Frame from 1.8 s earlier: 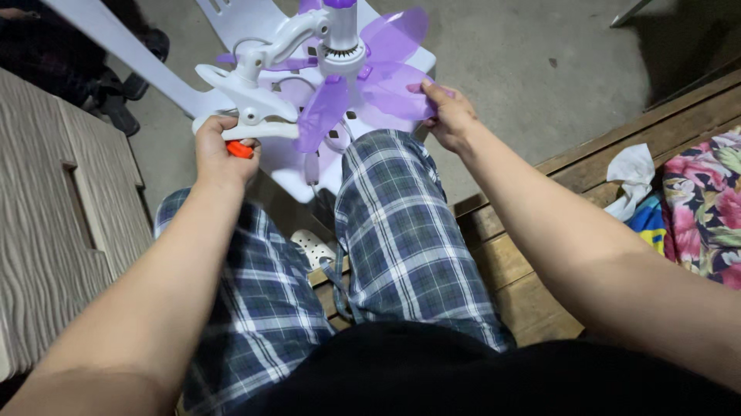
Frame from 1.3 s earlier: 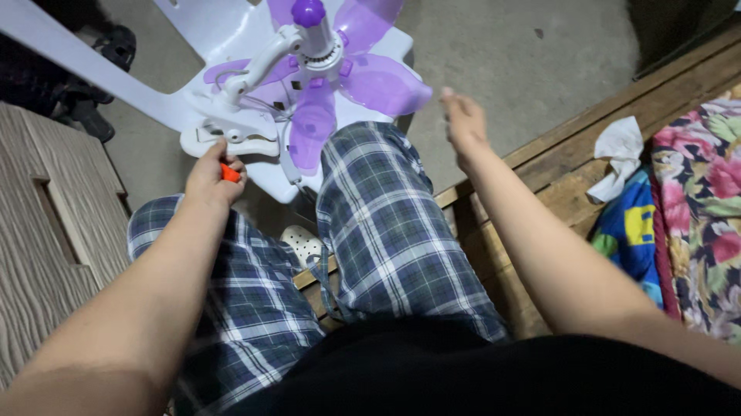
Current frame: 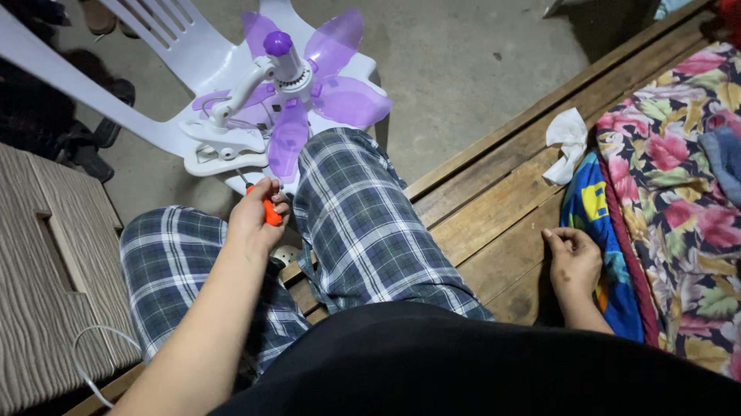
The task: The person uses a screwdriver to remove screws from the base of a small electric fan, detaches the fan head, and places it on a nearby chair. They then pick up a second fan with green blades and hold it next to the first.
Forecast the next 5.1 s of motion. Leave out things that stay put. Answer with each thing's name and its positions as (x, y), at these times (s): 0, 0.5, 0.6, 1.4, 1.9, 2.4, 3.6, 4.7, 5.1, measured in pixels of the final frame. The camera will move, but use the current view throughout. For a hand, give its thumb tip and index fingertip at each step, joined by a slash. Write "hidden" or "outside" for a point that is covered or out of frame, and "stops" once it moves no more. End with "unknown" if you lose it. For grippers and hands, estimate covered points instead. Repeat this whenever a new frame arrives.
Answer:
white clip fan with purple blades: (285, 83) (285, 83) (285, 83) (294, 97) (255, 99) (251, 65) (383, 144) (368, 150) (380, 147)
orange-handled screwdriver: (262, 201) (226, 190) (215, 184) (188, 138) (173, 159) (224, 138) (336, 187) (362, 176) (356, 240)
small metal screw: hidden (440, 134) (410, 130) hidden hidden hidden hidden hidden hidden
left hand: (265, 180)/(269, 183) (230, 163)/(230, 168) (221, 157)/(218, 162) (213, 144)/(208, 148) (215, 152)/(199, 152) (282, 135)/(256, 113) (369, 219)/(361, 199) (391, 211)/(389, 186) (374, 276)/(373, 267)
right hand: (549, 235)/(555, 239) (451, 140)/(440, 142) (422, 130)/(410, 130) (273, 99)/(269, 119) (246, 94)/(245, 114) (287, 34)/(267, 69) (429, 132)/(402, 156) (421, 135)/(393, 165) (429, 131)/(403, 163)

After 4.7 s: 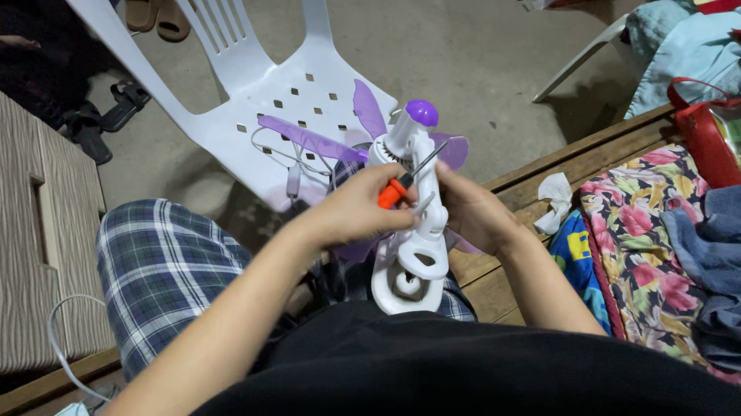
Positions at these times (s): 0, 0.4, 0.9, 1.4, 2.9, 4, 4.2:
white clip fan with purple blades: (405, 168) (411, 168) (414, 167) (412, 171) (416, 198) (406, 213) (406, 213)
orange-handled screwdriver: (397, 188) (385, 241) (245, 121) (295, 45) (419, 155) (422, 151) (434, 161)
left hand: (419, 222)/(418, 201) (398, 275)/(395, 269) (274, 142)/(268, 142) (310, 64)/(304, 54) (431, 182)/(428, 165) (440, 169)/(434, 169) (442, 185)/(435, 168)
right hand: (445, 165)/(414, 187) (451, 164)/(422, 187) (443, 162)/(414, 186) (427, 163)/(395, 192) (491, 172)/(458, 148) (508, 163)/(455, 133) (507, 169)/(455, 142)

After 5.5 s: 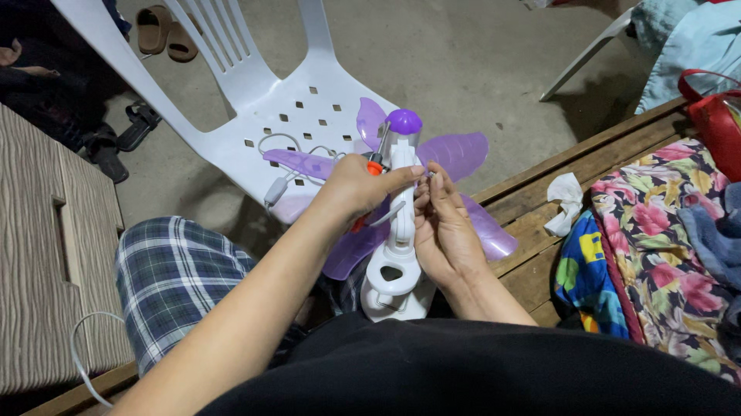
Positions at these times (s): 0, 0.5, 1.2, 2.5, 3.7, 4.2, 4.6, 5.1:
white clip fan with purple blades: (401, 185) (391, 178) (386, 172) (386, 177) stops
orange-handled screwdriver: (375, 166) (355, 188) (345, 181) stops
small metal screw: (426, 173) hidden hidden hidden (427, 198) (403, 218) hidden hidden
left hand: (415, 173)/(388, 192) (392, 169)/(381, 193) (370, 164)/(383, 186) (380, 164)/(377, 185) stops
right hand: (442, 182)/(432, 170) (438, 194)/(432, 180) (396, 223)/(402, 206) (409, 217)/(403, 203) (440, 202)/(416, 199) (416, 221)/(409, 212) (401, 222)/(400, 212) (399, 225)/(400, 215)

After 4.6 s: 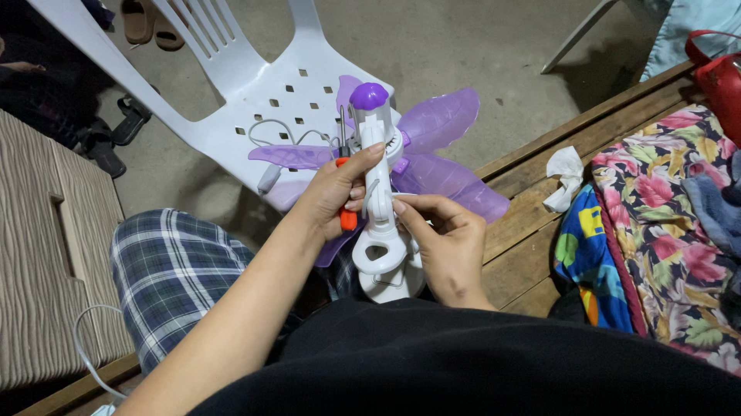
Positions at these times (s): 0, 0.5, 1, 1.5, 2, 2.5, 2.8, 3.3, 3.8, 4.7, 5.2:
white clip fan with purple blades: (377, 162) (376, 162) (377, 160) (373, 141) (376, 128) (372, 138) (373, 125) (383, 135) (411, 156) (422, 159) (440, 180)
orange-handled screwdriver: (344, 166) (343, 167) (343, 165) (357, 162) (375, 141) (403, 127) (435, 104) (449, 122) (468, 159) (471, 182) (467, 126)
left hand: (377, 148)/(374, 170) (376, 148)/(375, 168) (377, 147)/(373, 167) (392, 142)/(380, 165) (410, 127)/(402, 147) (437, 130)/(421, 149) (463, 122)/(435, 138) (459, 144)/(437, 143) (472, 182)/(453, 167) (461, 203)/(461, 188) (465, 151)/(460, 136)
right hand: (397, 208)/(396, 197) (395, 211)/(396, 201) (387, 221)/(392, 205) (393, 207)/(418, 191) (428, 186)/(434, 173) (457, 179)/(454, 169) (493, 161)/(479, 162) (516, 180)/(499, 176) (516, 222)/(498, 215) (514, 219)/(494, 216) (511, 224)/(495, 221)

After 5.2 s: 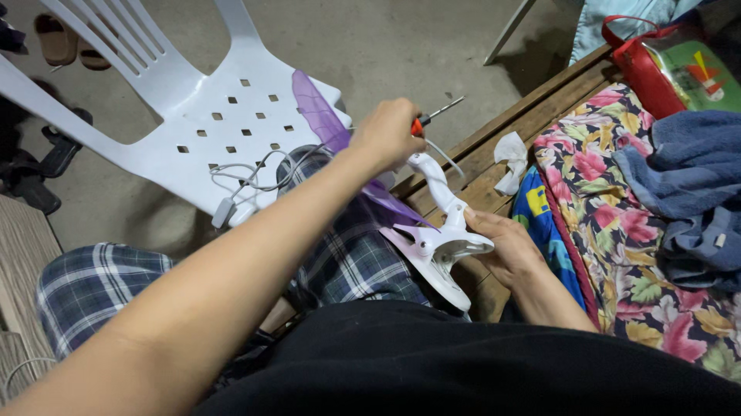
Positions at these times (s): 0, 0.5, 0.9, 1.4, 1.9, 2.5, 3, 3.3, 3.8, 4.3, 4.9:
white clip fan with purple blades: (399, 179) (400, 196) (403, 208) (404, 215) (388, 170) (388, 172) (387, 167) (389, 158) (357, 156) (343, 160) (343, 162)
orange-handled screwdriver: (418, 125) (415, 132) (434, 160) (424, 162) (448, 177) (456, 189) (433, 182) (410, 185) (368, 214) (354, 223) (353, 226)
left hand: (419, 149)/(413, 135) (428, 146)/(425, 161) (451, 171)/(449, 175) (452, 166)/(445, 174) (447, 203)/(437, 198) (454, 218)/(446, 200) (462, 207)/(441, 204) (447, 189)/(428, 215) (389, 167)/(400, 177) (363, 174)/(385, 175) (364, 177)/(385, 177)
right hand: (471, 214)/(457, 213) (475, 216)/(460, 216) (475, 217)/(460, 218) (475, 217)/(459, 218) (473, 219)/(460, 220) (459, 227)/(453, 223) (455, 221)/(454, 206) (447, 218)/(451, 200) (400, 227)/(409, 204) (387, 235)/(398, 204) (405, 214)/(400, 205)

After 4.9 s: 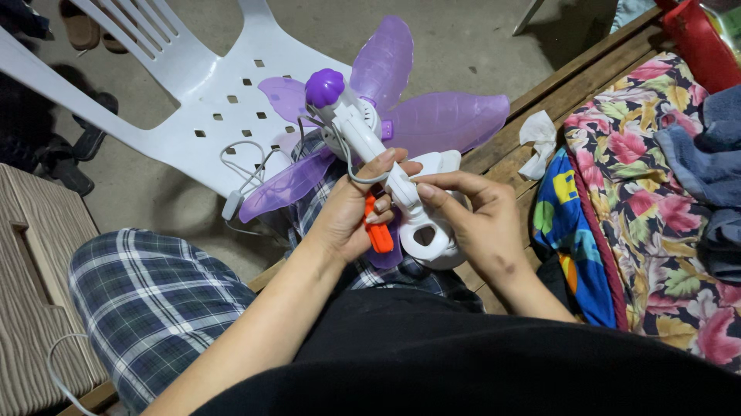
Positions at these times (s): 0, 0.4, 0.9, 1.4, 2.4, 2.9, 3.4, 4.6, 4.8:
right hand: (426, 193)/(420, 183) (428, 190)/(425, 183) (429, 194)/(422, 183) (428, 187)/(428, 179) (436, 186)/(440, 170) (429, 183)/(438, 160) (431, 185)/(439, 161) (404, 206)/(427, 164) (407, 202)/(422, 180)

